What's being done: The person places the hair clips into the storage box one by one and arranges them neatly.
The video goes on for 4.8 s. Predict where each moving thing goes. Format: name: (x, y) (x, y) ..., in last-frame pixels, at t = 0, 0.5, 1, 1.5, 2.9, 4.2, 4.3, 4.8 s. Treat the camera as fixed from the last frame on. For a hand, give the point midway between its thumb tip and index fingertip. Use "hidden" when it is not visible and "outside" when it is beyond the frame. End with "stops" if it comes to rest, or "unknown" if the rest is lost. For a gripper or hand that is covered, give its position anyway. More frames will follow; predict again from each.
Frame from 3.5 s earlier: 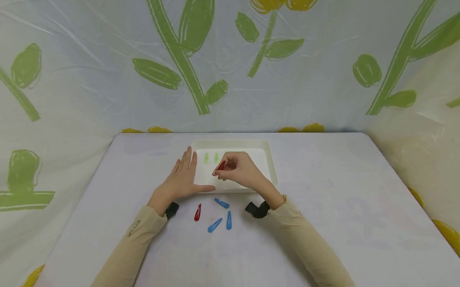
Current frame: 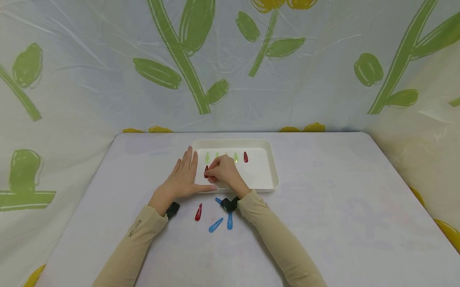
red hair clip: (198, 212) (198, 212) (198, 212) (198, 212) hidden (198, 220) (199, 221) (198, 204)
right hand: (207, 174) (209, 169) (207, 162) (197, 181) (197, 218) (199, 222) (200, 222) (199, 203)

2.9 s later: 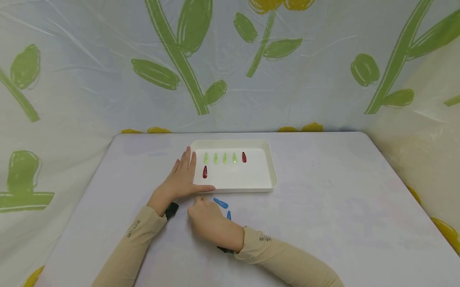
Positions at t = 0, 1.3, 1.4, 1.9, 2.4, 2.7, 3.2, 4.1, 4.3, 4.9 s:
red hair clip: hidden (196, 220) (198, 221) (196, 204) (195, 185) (199, 176) (204, 167) (212, 163) stops
right hand: (196, 218) (198, 222) (199, 222) (197, 203) (196, 185) (200, 176) (205, 168) (213, 162) (214, 162) (217, 162)

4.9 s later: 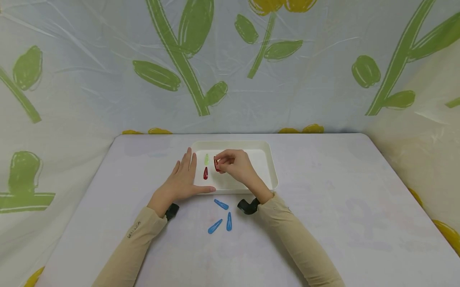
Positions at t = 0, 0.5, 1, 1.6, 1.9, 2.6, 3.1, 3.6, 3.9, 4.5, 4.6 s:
red hair clip: (216, 164) (217, 166) (216, 168) (216, 173) stops
right hand: (217, 163) (219, 165) (217, 168) (216, 173) (216, 175) (214, 176) (216, 174) (219, 169) (219, 172) (225, 200) (226, 208)

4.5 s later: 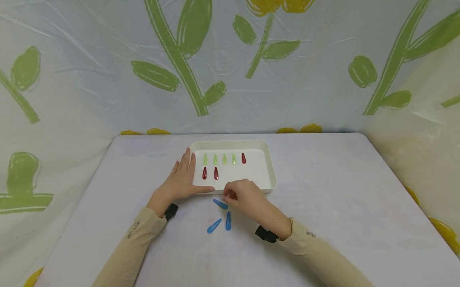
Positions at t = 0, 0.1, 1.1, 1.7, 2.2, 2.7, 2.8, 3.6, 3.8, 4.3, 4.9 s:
blue hair clip: (228, 222) (228, 222) (229, 217) (229, 218) (230, 219) (230, 205) (229, 202) (229, 178) (227, 171) (228, 158) (228, 161)
right hand: (224, 200) (226, 208) (229, 220) (229, 221) (225, 216) (226, 203) (226, 200) (226, 174) (226, 166) (226, 151) (228, 157)

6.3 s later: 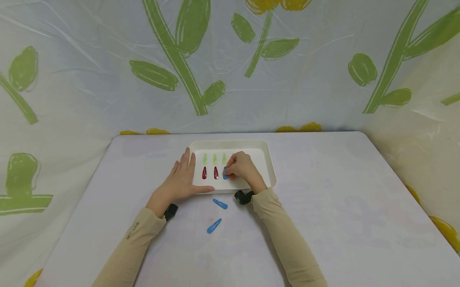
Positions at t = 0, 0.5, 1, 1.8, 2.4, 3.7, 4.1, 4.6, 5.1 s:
blue hair clip: (221, 204) (221, 204) (221, 204) (221, 204) hidden (215, 206) (217, 210) (216, 208) (214, 192)
right hand: (226, 171) (227, 172) (228, 170) (219, 171) (213, 206) (219, 213) (218, 215) (217, 207) (215, 192)

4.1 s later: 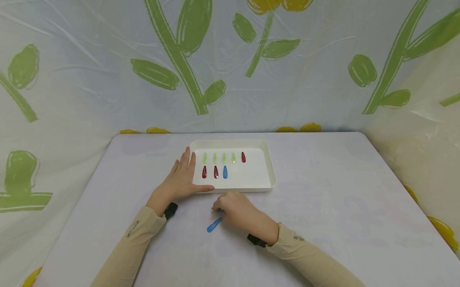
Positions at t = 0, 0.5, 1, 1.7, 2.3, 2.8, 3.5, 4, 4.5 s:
blue hair clip: (217, 209) (216, 207) (214, 191) (215, 163) (227, 154) (228, 159) (229, 165) (232, 168) (234, 171)
right hand: (218, 214) (218, 207) (215, 191) (217, 164) (227, 154) (230, 158) (229, 165) (233, 167) (234, 171)

